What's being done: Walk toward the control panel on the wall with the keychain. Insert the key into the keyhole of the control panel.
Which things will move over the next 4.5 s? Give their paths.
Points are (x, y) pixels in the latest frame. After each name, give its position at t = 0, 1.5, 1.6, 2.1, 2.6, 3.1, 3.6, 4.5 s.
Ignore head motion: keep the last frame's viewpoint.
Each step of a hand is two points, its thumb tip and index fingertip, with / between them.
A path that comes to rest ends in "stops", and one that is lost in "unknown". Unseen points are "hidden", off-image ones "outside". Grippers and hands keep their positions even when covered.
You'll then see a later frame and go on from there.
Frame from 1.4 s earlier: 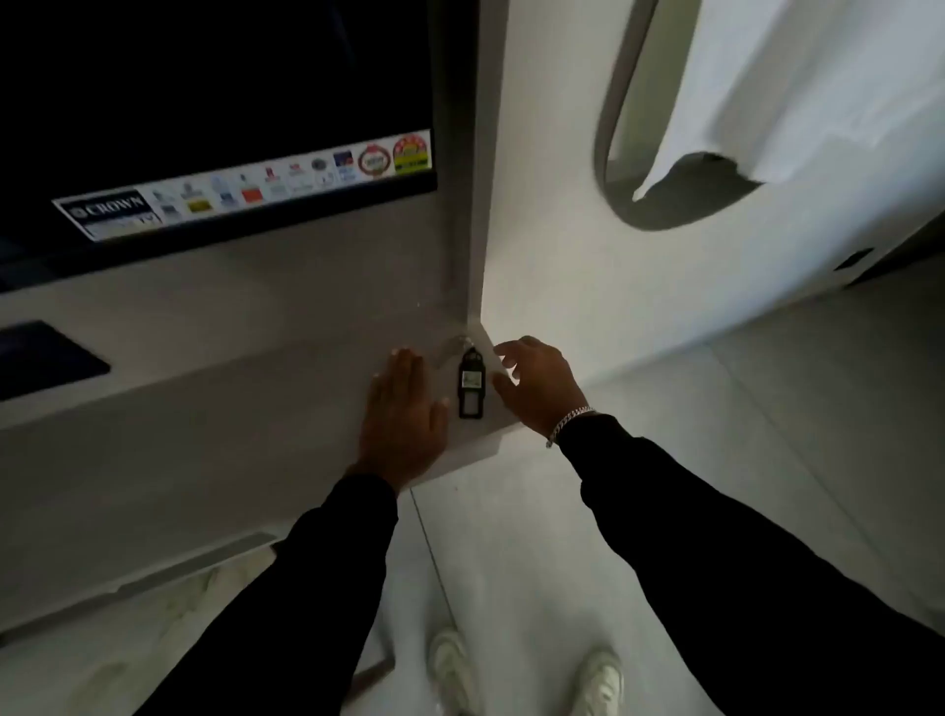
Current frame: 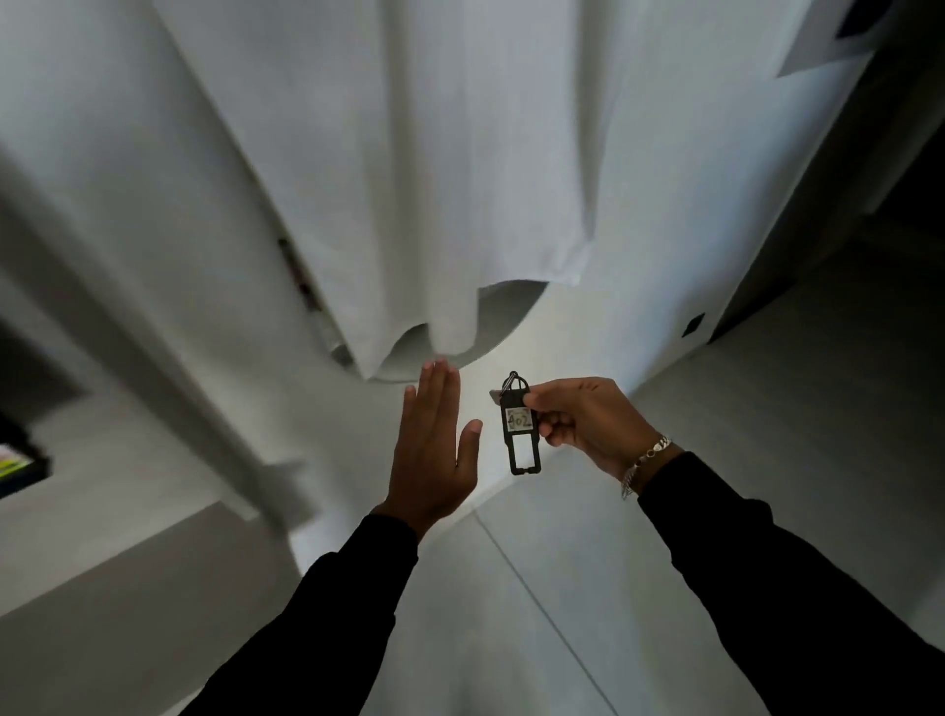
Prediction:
keychain with black tag and silver key: (518, 421) (943, 149) (943, 136) (940, 93) (936, 21) outside outside outside
left hand: (470, 422)/(451, 374) (875, 146)/(857, 118) (872, 138)/(852, 111) (882, 77)/(868, 52) (892, 8)/outside outside outside outside
right hand: (528, 404)/(518, 409) (942, 150)/(934, 149) (944, 135)/(935, 136) (933, 97)/(934, 89) (926, 22)/(920, 18) outside outside outside

